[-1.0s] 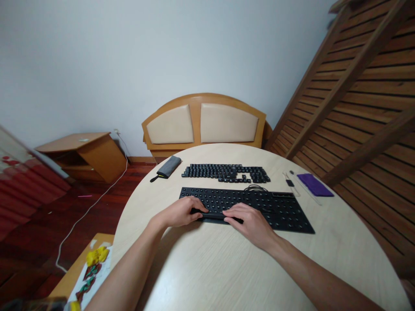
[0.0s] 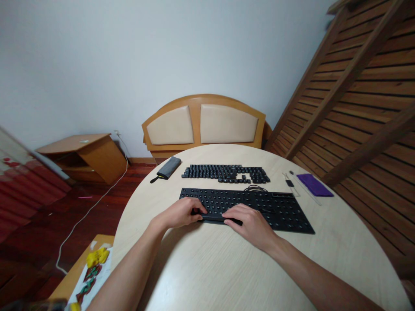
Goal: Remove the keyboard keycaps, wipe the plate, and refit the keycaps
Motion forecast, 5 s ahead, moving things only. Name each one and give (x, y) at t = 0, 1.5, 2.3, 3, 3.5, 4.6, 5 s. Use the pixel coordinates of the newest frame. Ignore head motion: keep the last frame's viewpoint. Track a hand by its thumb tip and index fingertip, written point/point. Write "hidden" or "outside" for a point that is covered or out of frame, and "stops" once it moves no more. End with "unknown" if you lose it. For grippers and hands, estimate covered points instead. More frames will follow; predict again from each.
small black keycap: (220, 181) (220, 181) (220, 179) (232, 204) (230, 215) (227, 219) (227, 218)
left hand: (202, 218)/(206, 216) (216, 215)/(217, 205) (218, 215)/(218, 198) (215, 213)/(218, 200) (224, 224)/(224, 215) (223, 222)/(224, 219) (225, 222)/(227, 218)
right hand: (226, 220)/(222, 218) (226, 223)/(222, 222) (221, 181)/(220, 180) (234, 206)/(230, 203) (232, 218)/(230, 216) (230, 222)/(229, 222) (231, 222)/(228, 224)

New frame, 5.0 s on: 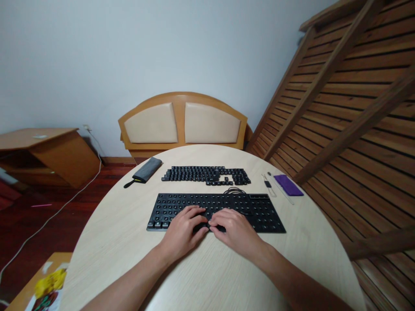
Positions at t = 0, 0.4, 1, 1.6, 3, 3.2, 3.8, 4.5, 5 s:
small black keycap: (208, 183) (208, 183) (208, 183) (208, 183) (208, 183) (208, 183) (208, 183) (207, 183) (215, 200)
right hand: (212, 227)/(209, 229) (212, 226)/(210, 231) (213, 227)/(210, 230) (211, 228)/(211, 227) (210, 229)/(209, 228) (210, 230)/(209, 227) (217, 194)/(216, 196) (209, 184)/(208, 183) (215, 202)/(213, 200)

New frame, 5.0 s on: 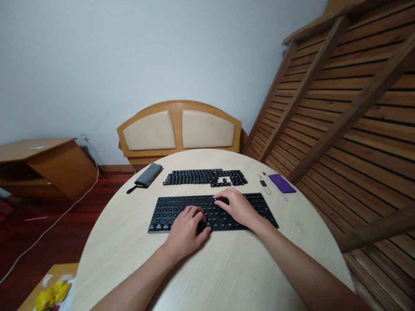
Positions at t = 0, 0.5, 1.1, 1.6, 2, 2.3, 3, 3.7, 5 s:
small black keycap: (215, 200) (215, 220) (215, 222) (215, 222) (214, 224) (215, 225) (214, 225) (214, 226) hidden
left hand: (208, 228)/(205, 224) (212, 226)/(213, 217) (211, 225)/(214, 222) (207, 229)/(213, 222) (209, 228)/(214, 223) (211, 228)/(215, 226) (212, 227)/(213, 228) stops
right hand: (215, 202)/(213, 200) (216, 225)/(214, 220) (216, 226)/(214, 223) (218, 226)/(215, 221) (216, 230)/(214, 225) (217, 229)/(215, 226) (216, 227)/(216, 228) (217, 227)/(215, 226) (213, 193)/(212, 191)

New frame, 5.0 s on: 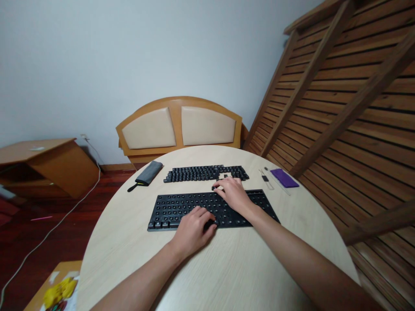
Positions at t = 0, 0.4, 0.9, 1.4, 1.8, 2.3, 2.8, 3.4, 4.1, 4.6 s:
small black keycap: (213, 187) (224, 213) (221, 219) (220, 222) (220, 221) (219, 225) stops
right hand: (215, 190)/(214, 188) (225, 216)/(222, 214) (221, 223)/(221, 221) (220, 226)/(219, 224) (223, 227)/(220, 218) (221, 232)/(220, 225) stops

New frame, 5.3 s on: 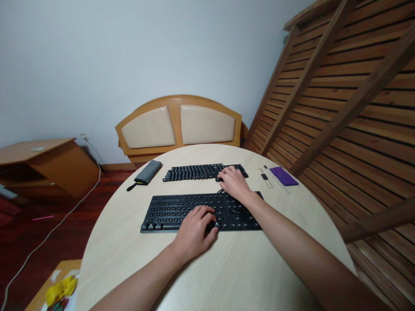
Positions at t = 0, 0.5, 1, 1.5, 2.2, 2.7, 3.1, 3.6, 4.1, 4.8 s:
small black keycap: (217, 180) (216, 186) (222, 214) (221, 221) (219, 225) stops
right hand: (220, 182)/(218, 179) (218, 187)/(216, 184) (225, 218)/(220, 215) (223, 224)/(219, 221) (221, 230)/(218, 225) (225, 231)/(221, 223) (222, 229)/(222, 226) stops

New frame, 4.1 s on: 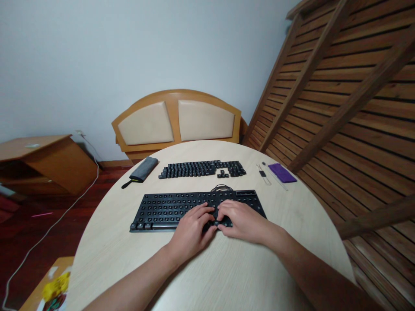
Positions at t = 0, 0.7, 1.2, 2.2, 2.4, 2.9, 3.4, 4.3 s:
black keyboard base: (200, 210) (200, 210) (200, 210) (182, 210) stops
small black keycap: (219, 176) (219, 176) (219, 176) (219, 176) (218, 176) (208, 188) (206, 215) (207, 219)
left hand: (214, 227)/(216, 223) (214, 227)/(216, 223) (213, 228)/(215, 224) (200, 222)/(198, 219) (201, 224)/(199, 219) (201, 223)/(199, 218) (200, 226)/(199, 219) (202, 222)/(201, 217)
right hand: (221, 225)/(219, 224) (221, 225)/(220, 223) (220, 226)/(219, 224) (225, 181)/(223, 180) (221, 177)/(219, 174) (211, 190)/(208, 187) (209, 218)/(204, 213) (211, 223)/(205, 211)

